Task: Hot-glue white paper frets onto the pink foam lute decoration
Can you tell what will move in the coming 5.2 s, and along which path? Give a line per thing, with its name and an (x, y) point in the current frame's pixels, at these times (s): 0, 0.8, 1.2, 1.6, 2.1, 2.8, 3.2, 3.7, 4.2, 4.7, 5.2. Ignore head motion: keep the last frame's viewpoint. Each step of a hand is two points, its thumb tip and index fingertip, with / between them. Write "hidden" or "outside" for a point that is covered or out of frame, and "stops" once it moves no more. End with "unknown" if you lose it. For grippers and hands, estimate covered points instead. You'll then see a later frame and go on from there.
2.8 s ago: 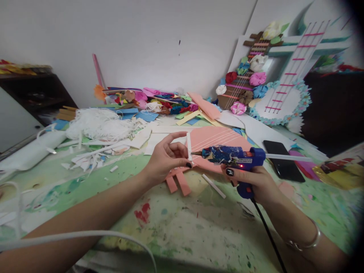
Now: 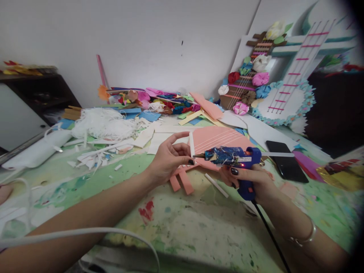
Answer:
blue hot glue gun: (237, 159) (238, 159) (237, 157) (239, 151) (314, 174) (329, 222) (326, 220) (326, 220) hidden hidden hidden
white paper fret strip: (192, 145) (191, 145) (192, 145) (196, 150) (198, 152) (203, 160) (202, 158) (201, 156) (198, 145) (194, 152) (194, 153)
left hand: (196, 162)/(190, 135) (196, 162)/(189, 134) (196, 162)/(190, 135) (197, 168)/(195, 139) (200, 172)/(196, 139) (206, 181)/(202, 144) (206, 180)/(201, 142) (203, 176)/(200, 142) (175, 144)/(181, 142) (171, 156)/(184, 155) (173, 157)/(184, 155)
right hand: (230, 172)/(236, 183) (230, 171)/(237, 183) (230, 171)/(231, 179) (231, 160)/(227, 163) (289, 181)/(292, 180) (327, 221)/(325, 212) (205, 180)/(205, 143) (201, 178)/(202, 140) (205, 159)/(194, 134) (201, 160)/(190, 143) (201, 160)/(189, 145)

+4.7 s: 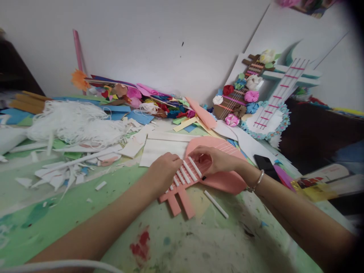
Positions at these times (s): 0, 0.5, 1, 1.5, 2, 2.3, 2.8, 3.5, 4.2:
left hand: (169, 170)/(183, 170) (170, 172)/(183, 169) (171, 172)/(184, 169) (173, 173)/(183, 170) (172, 173)/(183, 170) (172, 173)/(184, 171) (170, 172)/(185, 168) (178, 171)/(190, 165) (180, 170)/(191, 167)

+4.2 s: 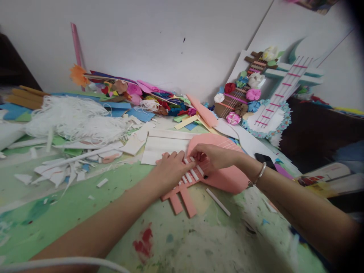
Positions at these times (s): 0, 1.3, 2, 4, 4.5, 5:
left hand: (182, 168)/(193, 165) (181, 167)/(191, 167) (185, 174)/(195, 173) (188, 178)/(204, 177) (187, 177)/(204, 178) (186, 177)/(204, 175)

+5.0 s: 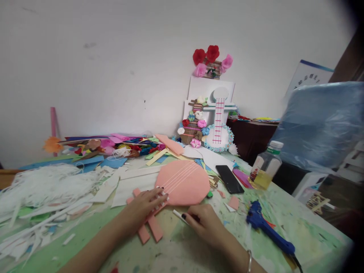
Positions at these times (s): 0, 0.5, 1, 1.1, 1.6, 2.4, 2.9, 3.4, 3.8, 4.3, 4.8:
white paper fret strip: (181, 217) (183, 217) (183, 217) (183, 216) (182, 216) (181, 214) (181, 212) (180, 212) (180, 214) (181, 200) (173, 223)
left hand: (153, 205)/(168, 198) (153, 205)/(167, 199) (142, 194)/(155, 183) (145, 194)/(156, 185) (158, 209)/(158, 185) (159, 208)/(157, 189) (160, 208)/(158, 186) (158, 209)/(157, 185) (148, 189)/(148, 183) (157, 204)/(161, 195) (181, 229)/(183, 222)
right hand: (186, 214)/(193, 227) (185, 227)/(191, 232) (187, 224)/(191, 221) (187, 223)/(191, 222) (194, 223)/(190, 223) (192, 222)/(191, 223) (192, 220)/(191, 222) (192, 218)/(190, 220) (193, 219)/(188, 219) (191, 205)/(190, 206) (181, 229)/(184, 229)

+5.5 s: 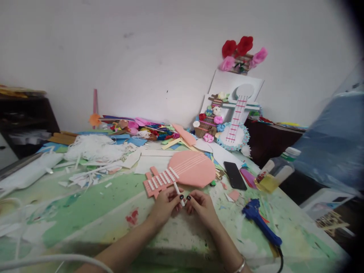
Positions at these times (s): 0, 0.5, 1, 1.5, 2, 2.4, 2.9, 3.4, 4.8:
blue hot glue gun: (254, 214) (254, 214) (254, 214) (252, 211) (252, 212) (265, 207) (236, 176) (200, 164) (201, 164)
white paper fret strip: (179, 193) (177, 195) (174, 193) (174, 194) (179, 197) (177, 196) (178, 195) (178, 195) (161, 171)
pink foam lute: (188, 170) (188, 170) (188, 170) (188, 170) (188, 170) (188, 170) (188, 170) (188, 170) (179, 169)
left hand: (186, 196)/(184, 192) (183, 197)/(181, 189) (179, 199)/(177, 187) (179, 200)/(178, 192) (179, 203)/(179, 186) (176, 204)/(179, 186) (178, 200)/(180, 186) (181, 201)/(180, 187) (162, 175)/(166, 168)
right hand: (188, 195)/(188, 201) (187, 196)/(188, 203) (187, 204)/(187, 208) (250, 211)/(253, 205) (258, 219)/(260, 216) (264, 216)/(267, 211) (224, 182)/(224, 176) (193, 166)/(194, 169) (195, 168)/(195, 171)

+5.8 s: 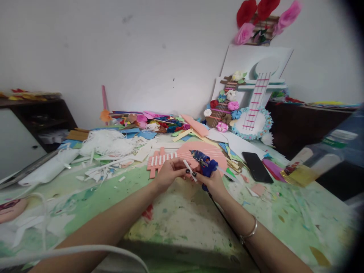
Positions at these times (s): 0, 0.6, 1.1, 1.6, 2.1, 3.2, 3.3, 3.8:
blue hot glue gun: (206, 164) (207, 164) (210, 162) (215, 161) (216, 160) (217, 163) stops
white paper fret strip: (190, 171) (189, 169) (191, 168) (194, 168) (200, 176) (188, 162) stops
left hand: (191, 171)/(190, 166) (189, 167)/(189, 163) (189, 168)/(190, 160) (189, 165)/(188, 165) (198, 190)/(199, 165) (191, 177)/(187, 149) stops
right hand: (192, 173)/(197, 173) (192, 174)/(197, 173) (194, 172)/(200, 170) (201, 167)/(205, 166) (203, 166)/(206, 163) (208, 165)/(208, 167) stops

